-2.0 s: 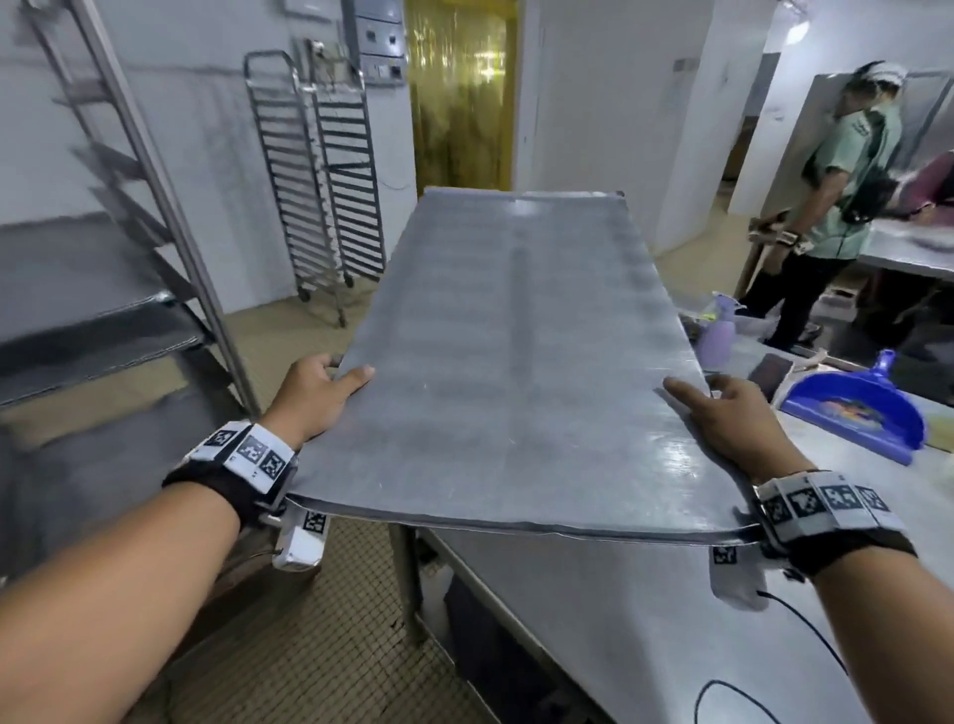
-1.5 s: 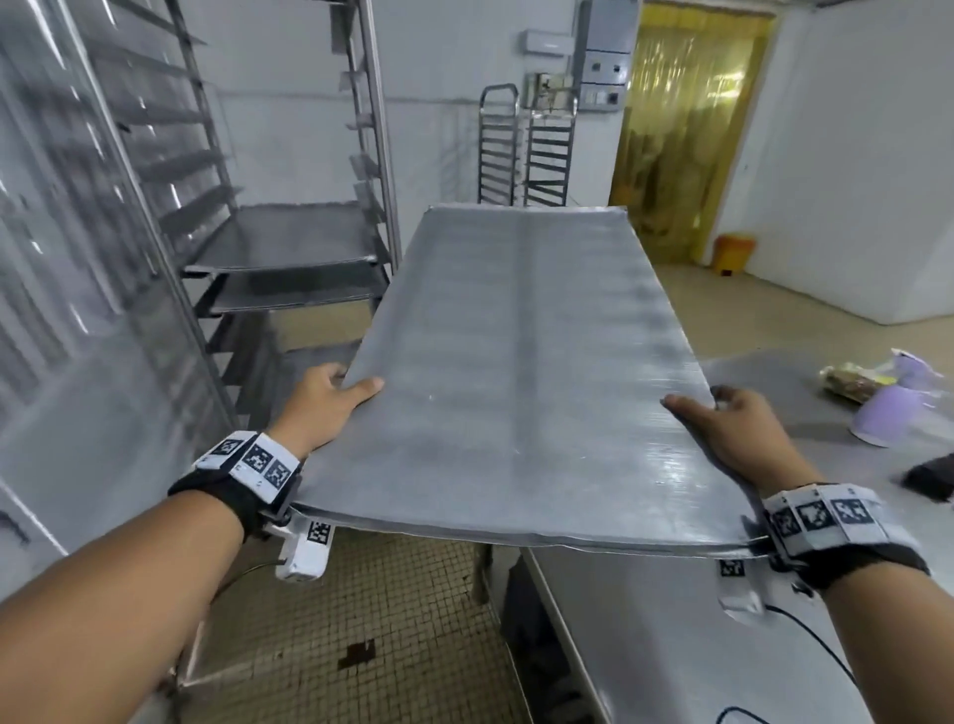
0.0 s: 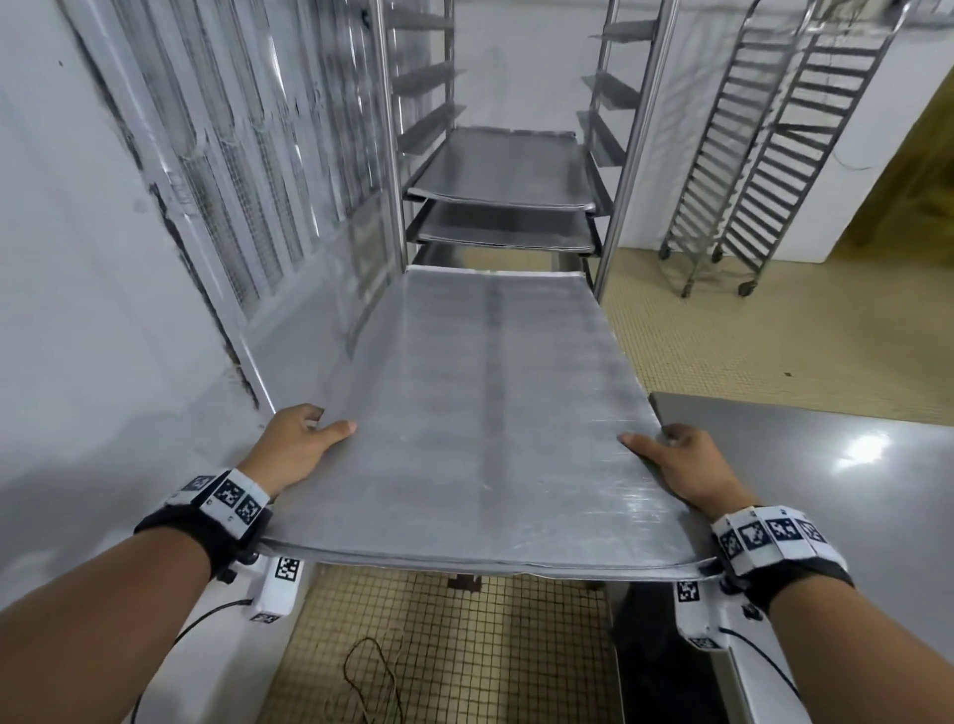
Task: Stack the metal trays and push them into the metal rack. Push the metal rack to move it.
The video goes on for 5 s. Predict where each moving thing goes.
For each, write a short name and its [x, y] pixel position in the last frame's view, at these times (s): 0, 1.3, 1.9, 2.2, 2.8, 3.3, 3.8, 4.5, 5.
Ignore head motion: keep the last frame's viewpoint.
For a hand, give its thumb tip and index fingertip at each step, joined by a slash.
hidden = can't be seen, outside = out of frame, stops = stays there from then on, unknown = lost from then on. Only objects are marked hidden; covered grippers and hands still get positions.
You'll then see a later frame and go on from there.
stack of flat metal trays: [492, 403] [498, 315] [502, 286] [496, 286] [497, 280] [499, 265] [500, 267] [497, 267] [499, 244]
left hand: [353, 423]/[344, 426] [402, 352]/[391, 348] [424, 307]/[416, 311] [424, 295]/[419, 298] [416, 293]/[415, 296] [469, 320]/[462, 325] [473, 309]/[471, 318] [473, 288]/[475, 288] [397, 214]/[381, 232]
right hand: [625, 435]/[645, 453] [584, 358]/[599, 373] [574, 316]/[587, 327] [562, 304]/[575, 315] [574, 301]/[584, 312] [515, 330]/[517, 321] [517, 316]/[522, 304] [517, 287]/[518, 281] [608, 227]/[626, 241]

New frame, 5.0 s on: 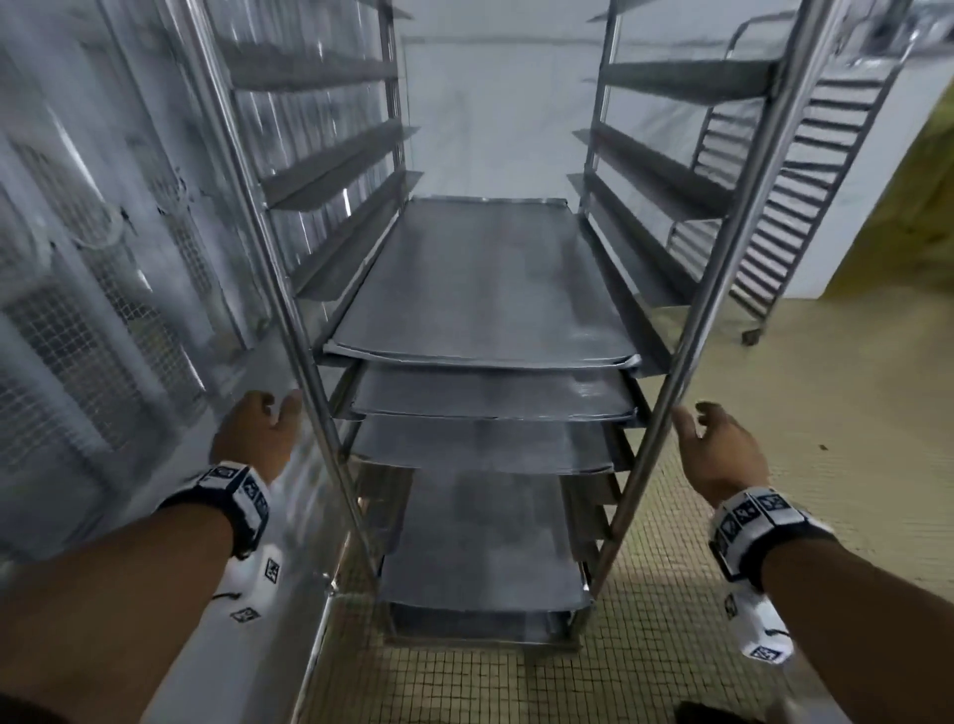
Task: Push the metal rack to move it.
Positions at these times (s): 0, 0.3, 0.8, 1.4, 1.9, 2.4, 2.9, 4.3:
stack of flat metal trays: [484, 440] [484, 440] [483, 432] [485, 374] [493, 316] [517, 279] [513, 250] [545, 202]
tall steel tray rack: [489, 306] [489, 265] [491, 226] [493, 193] [501, 168] [518, 153] [516, 141] [544, 121]
left hand: [304, 397]/[281, 420] [252, 173]/[236, 183] [232, 81]/[197, 80] [274, 78]/[258, 95] [345, 83]/[329, 89] [392, 80]/[374, 87] [408, 76]/[392, 84] [473, 78]/[461, 86]
right hand: [672, 409]/[695, 416] [732, 196]/[756, 213] [764, 99]/[780, 118] [714, 98]/[722, 125] [687, 92]/[695, 116] [666, 87]/[674, 105] [641, 84]/[647, 103] [632, 82]/[637, 93]

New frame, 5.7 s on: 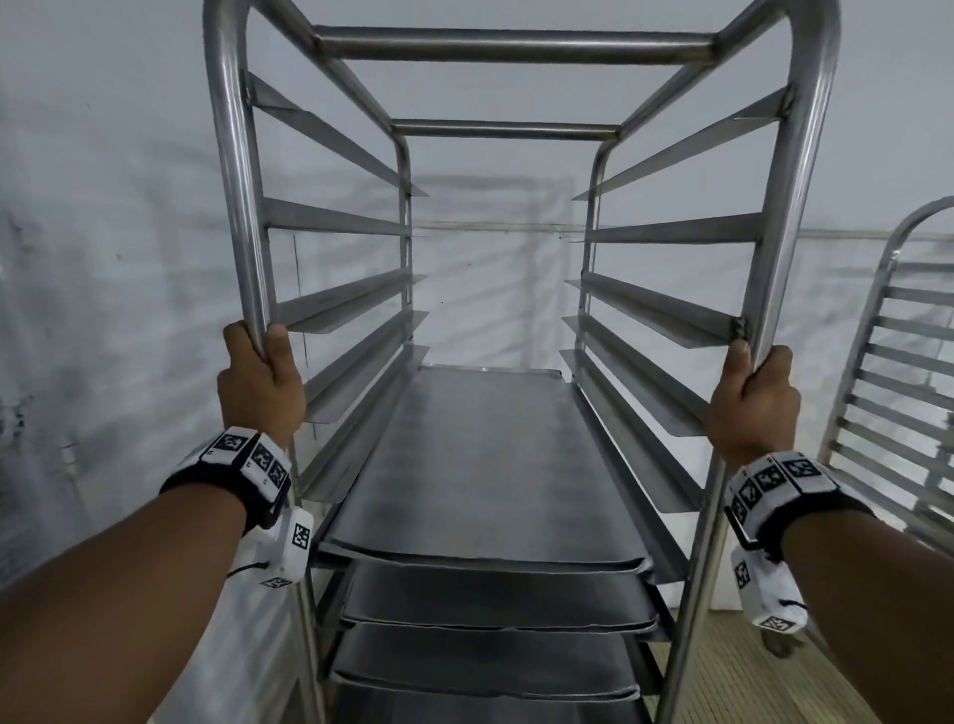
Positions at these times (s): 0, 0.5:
stack of flat metal trays: [484, 660] [505, 554]
tall steel tray rack: [492, 418] [505, 378]
left hand: [267, 325]/[254, 344] [323, 308]/[306, 325]
right hand: [750, 346]/[758, 373] [697, 324]/[704, 347]

